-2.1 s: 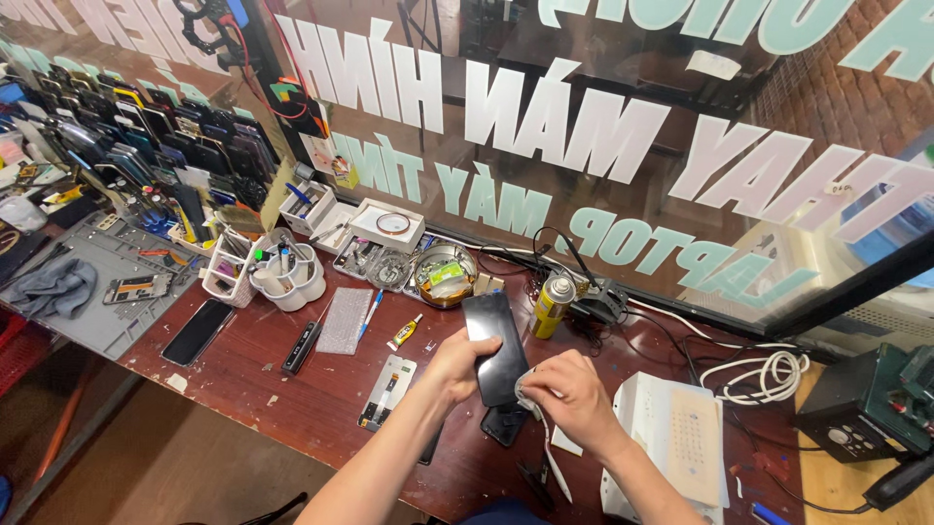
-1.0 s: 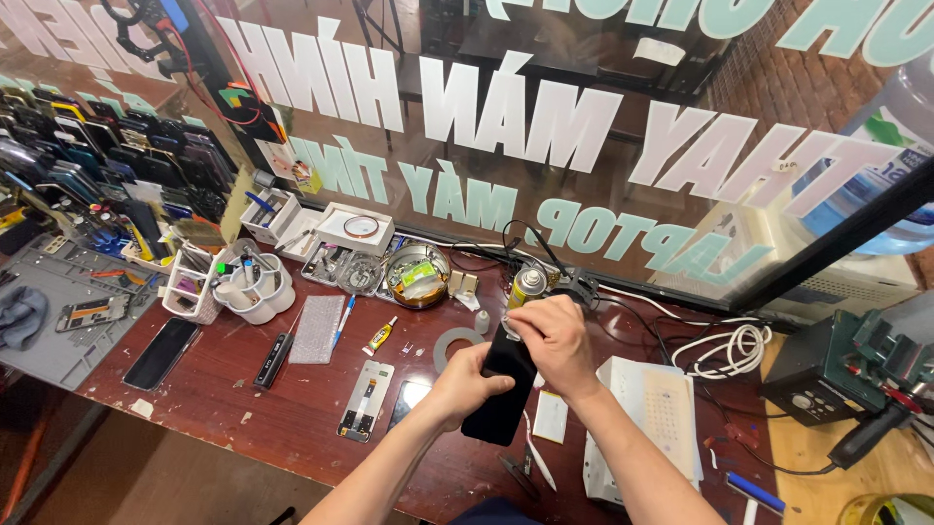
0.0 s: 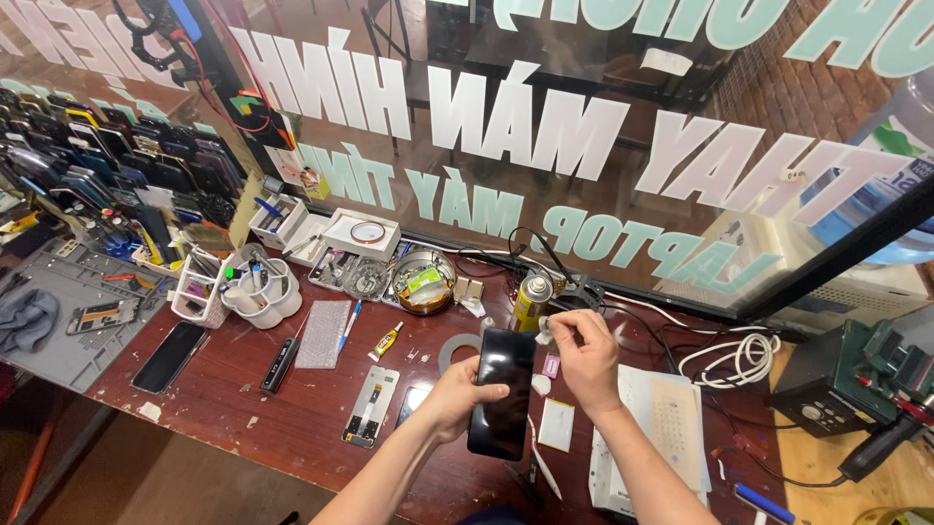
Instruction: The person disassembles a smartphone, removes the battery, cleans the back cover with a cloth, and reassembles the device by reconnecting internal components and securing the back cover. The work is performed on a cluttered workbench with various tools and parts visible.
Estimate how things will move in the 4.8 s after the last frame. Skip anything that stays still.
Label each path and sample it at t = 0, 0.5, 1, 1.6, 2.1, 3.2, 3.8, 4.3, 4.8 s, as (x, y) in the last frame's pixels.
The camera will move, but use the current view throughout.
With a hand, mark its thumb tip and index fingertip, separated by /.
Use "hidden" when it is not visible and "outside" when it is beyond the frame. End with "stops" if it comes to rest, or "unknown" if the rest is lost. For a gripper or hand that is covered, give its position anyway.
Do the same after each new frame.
black smartphone with open back: (502, 392) (505, 386) (509, 384) (500, 364) (509, 407) (450, 351) (457, 344) (462, 351) (461, 354)
small grey-white cleaning cloth: (544, 330) (531, 341) (537, 346) (570, 377) hidden (555, 311) (529, 288) (527, 285) (480, 356)
left hand: (507, 392)/(511, 372) (508, 380)/(513, 360) (513, 375)/(523, 361) (506, 365)/(511, 342) (501, 419)/(521, 399) (449, 341)/(449, 333) (461, 334)/(465, 329) (467, 341)/(471, 337) (467, 342)/(475, 335)
right hand: (549, 329)/(550, 327) (537, 343)/(538, 342) (538, 352)/(539, 348) (578, 368)/(576, 360) (542, 397)/(535, 384) (553, 312)/(552, 304) (536, 285)/(531, 281) (528, 281)/(525, 276) (483, 352)/(483, 347)

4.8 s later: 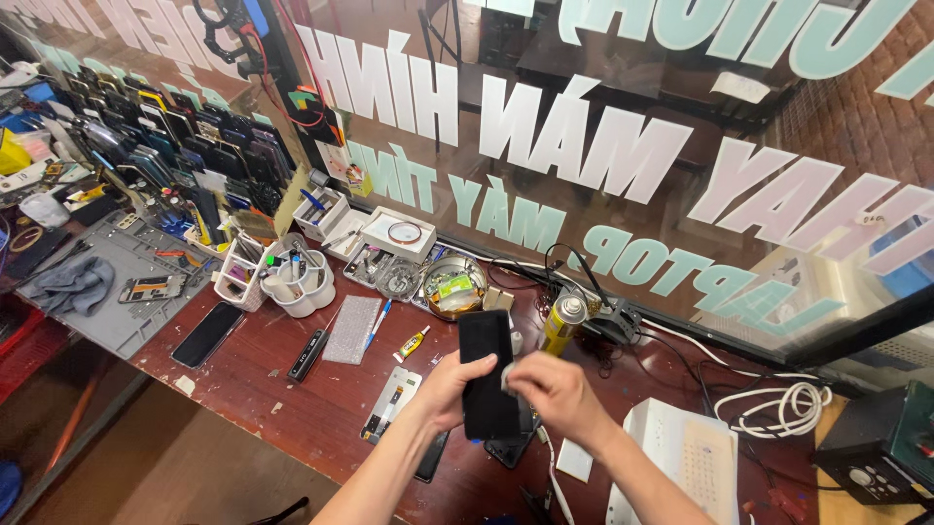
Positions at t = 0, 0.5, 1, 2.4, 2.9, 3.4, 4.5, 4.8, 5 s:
black smartphone with open back: (489, 373) (496, 398) (504, 388) (510, 371) (511, 379) (531, 418) (517, 406) (498, 362) (491, 360)
small grey-white cleaning cloth: (509, 379) (520, 383) (526, 410) (537, 406) (530, 421) (547, 353) (553, 355) (526, 403) (524, 400)
left hand: (496, 362)/(504, 355) (504, 383)/(517, 377) (515, 373)/(525, 366) (517, 352)/(524, 351) (522, 366)/(527, 364) (550, 410)/(551, 401) (530, 387)/(537, 383) (501, 345)/(509, 343) (495, 342)/(501, 339)
right hand: (512, 376)/(512, 370) (527, 382)/(527, 375) (531, 409)/(532, 403) (539, 406)/(538, 399) (537, 420)/(535, 414) (551, 353)/(550, 345) (554, 361)/(557, 353) (528, 402)/(530, 395) (522, 409)/(523, 403)

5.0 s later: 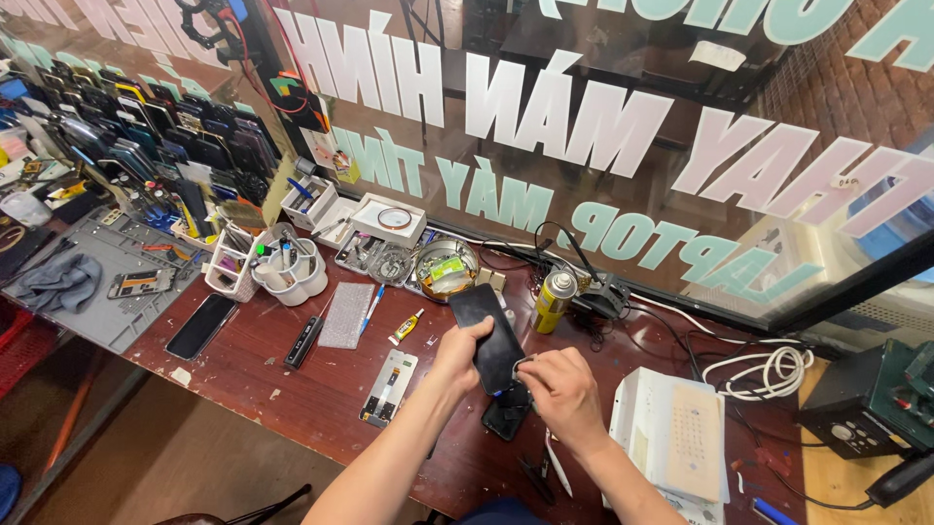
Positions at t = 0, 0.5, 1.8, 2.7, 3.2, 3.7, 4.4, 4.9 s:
black smartphone with open back: (487, 337) (501, 342) (518, 380) (704, 476) (700, 451) (727, 448) stops
small grey-white cleaning cloth: (521, 370) (506, 365) hidden (489, 415) stops
left hand: (492, 319)/(497, 317) (495, 321)/(507, 324) (494, 387)/(508, 351) (659, 459)/(665, 468) (649, 437)/(647, 428) (667, 459)/(667, 449) (679, 471)/(679, 469) (689, 461)/(685, 459)
right hand: (519, 379)/(520, 374) (511, 374)/(513, 367) (542, 392)/(532, 384) (772, 467)/(750, 459) (766, 454)/(750, 450) (721, 475)/(719, 465) (712, 481)/(709, 470) (712, 485)/(709, 470)

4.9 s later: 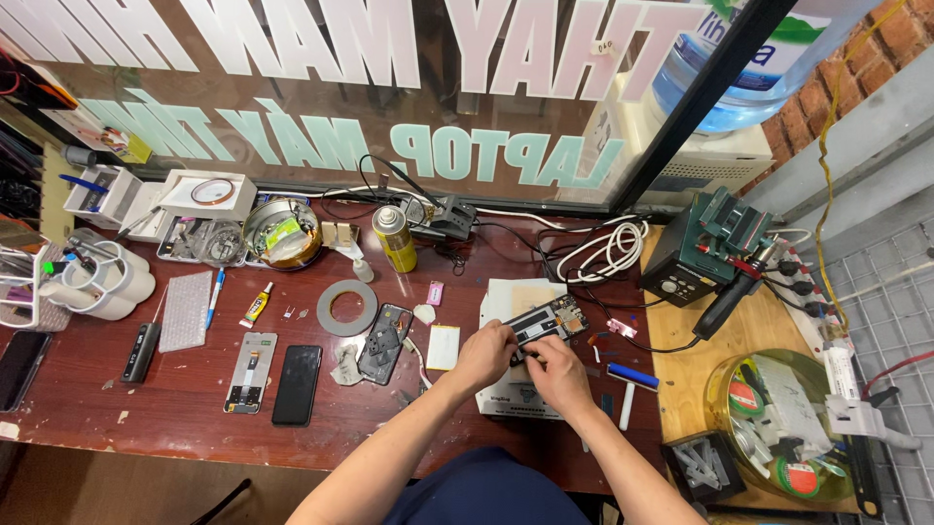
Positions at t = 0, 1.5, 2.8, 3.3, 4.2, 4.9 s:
left hand: (513, 345)/(511, 345) (503, 350)/(490, 324) stops
right hand: (529, 360)/(527, 348) (523, 377)/(512, 355) (524, 375)/(511, 353) (518, 375)/(511, 354) (529, 359)/(527, 344) (522, 355)/(524, 351)

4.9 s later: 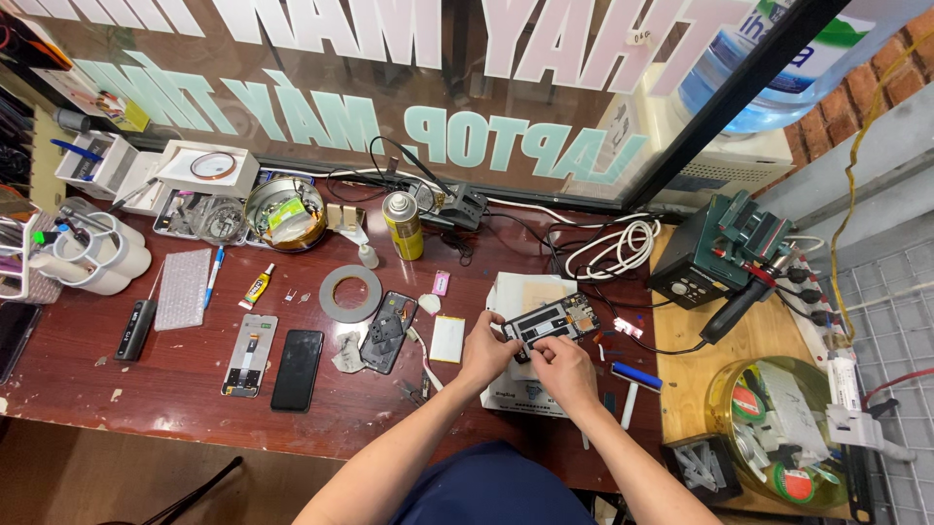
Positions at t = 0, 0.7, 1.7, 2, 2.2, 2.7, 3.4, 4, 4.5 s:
thin metal pry tool: (585, 440) (585, 440) (585, 440) (585, 440) (593, 429) (594, 413) (576, 351) (542, 352) (539, 350)
left hand: (520, 344)/(501, 324) (509, 345)/(503, 324) (440, 371)/(436, 377) (476, 344)/(475, 346) (495, 339)/(491, 333) (516, 347)/(501, 327) stops
right hand: (533, 353)/(535, 349) (524, 352)/(528, 352) (607, 322)/(599, 332) (617, 371)/(618, 371) (578, 419)/(587, 404) (579, 400)/(584, 392) (564, 354)/(565, 342) (543, 352)/(537, 343) (543, 351)/(536, 343)

